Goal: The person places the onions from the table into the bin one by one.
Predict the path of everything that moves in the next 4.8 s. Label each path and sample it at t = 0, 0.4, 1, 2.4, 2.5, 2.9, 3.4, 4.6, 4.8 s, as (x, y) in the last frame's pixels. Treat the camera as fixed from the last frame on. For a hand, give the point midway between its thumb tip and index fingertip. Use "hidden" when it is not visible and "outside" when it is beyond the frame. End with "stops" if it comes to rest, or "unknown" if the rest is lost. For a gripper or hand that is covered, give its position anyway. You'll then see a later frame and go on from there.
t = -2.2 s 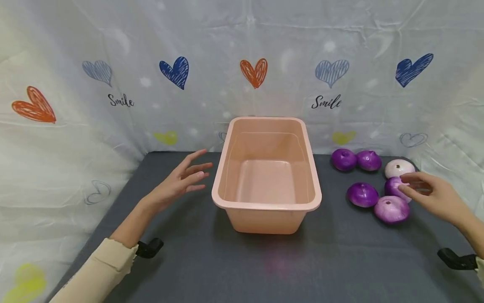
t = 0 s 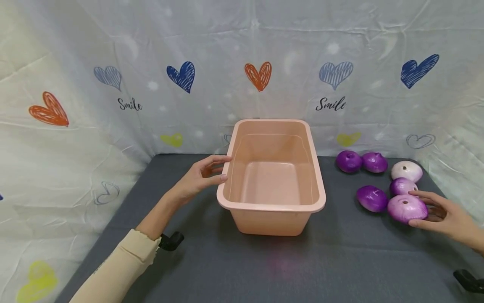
light purple onion: (407, 209) (410, 186) (377, 169) (310, 150) (305, 153) (261, 174) stops
right hand: (388, 204) (390, 182) (364, 167) (297, 148) (297, 147) (309, 151) (338, 166) (361, 189) (359, 191)

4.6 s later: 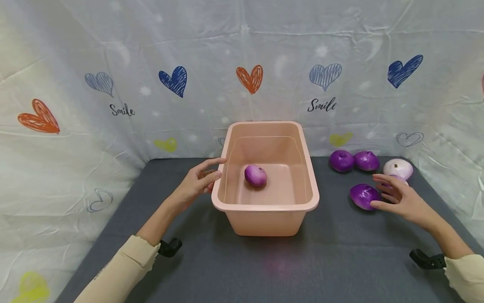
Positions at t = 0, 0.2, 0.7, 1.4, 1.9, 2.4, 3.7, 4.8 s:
dark purple onion: (365, 197) (365, 197) (365, 196) (365, 197) (365, 189) (362, 176) (324, 150) (267, 206)
right hand: (354, 188) (352, 190) (346, 193) (346, 192) (347, 185) (347, 173) (312, 145) (293, 148)

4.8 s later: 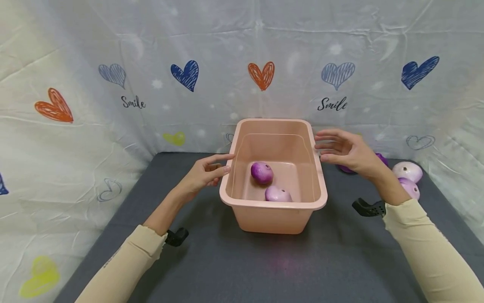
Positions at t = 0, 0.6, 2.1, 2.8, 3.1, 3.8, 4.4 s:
right hand: (303, 146) (327, 156) (394, 178) (399, 185) (393, 187) (383, 186) (386, 185)

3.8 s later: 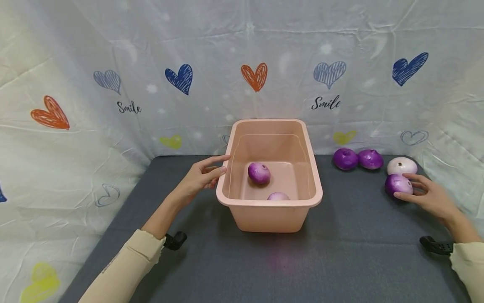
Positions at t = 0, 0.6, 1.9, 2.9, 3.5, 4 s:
purple and white onion: (399, 186) (401, 186) (390, 173) (363, 163) (340, 153) (321, 146)
right hand: (379, 182) (381, 182) (372, 170) (347, 161) (325, 149) (307, 144)

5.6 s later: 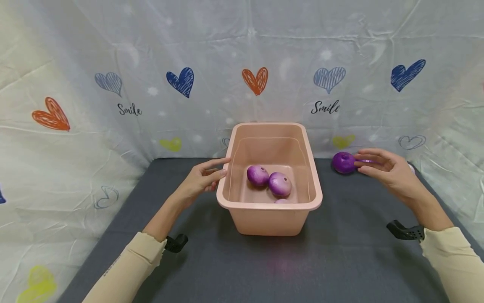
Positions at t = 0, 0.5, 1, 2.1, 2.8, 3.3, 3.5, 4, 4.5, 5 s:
pale white onion: (411, 168) (411, 168) (411, 168) (411, 168) (400, 173) (400, 172) (400, 172) (401, 173) stops
right hand: (340, 161) (362, 171) (379, 176) (391, 174) (384, 170) (380, 168) (379, 168) (381, 169) stops

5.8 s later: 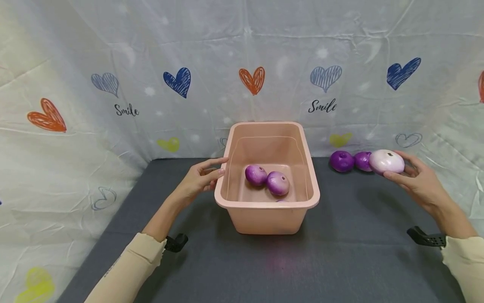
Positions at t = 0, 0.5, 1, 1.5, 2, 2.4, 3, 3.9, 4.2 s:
pale white onion: (386, 162) (378, 156) (364, 155) (349, 152) (336, 150) (319, 150) (301, 159) (282, 199) (282, 199)
right hand: (369, 162) (362, 157) (348, 155) (333, 153) (320, 151) (304, 149) (294, 152) (322, 164) (333, 166)

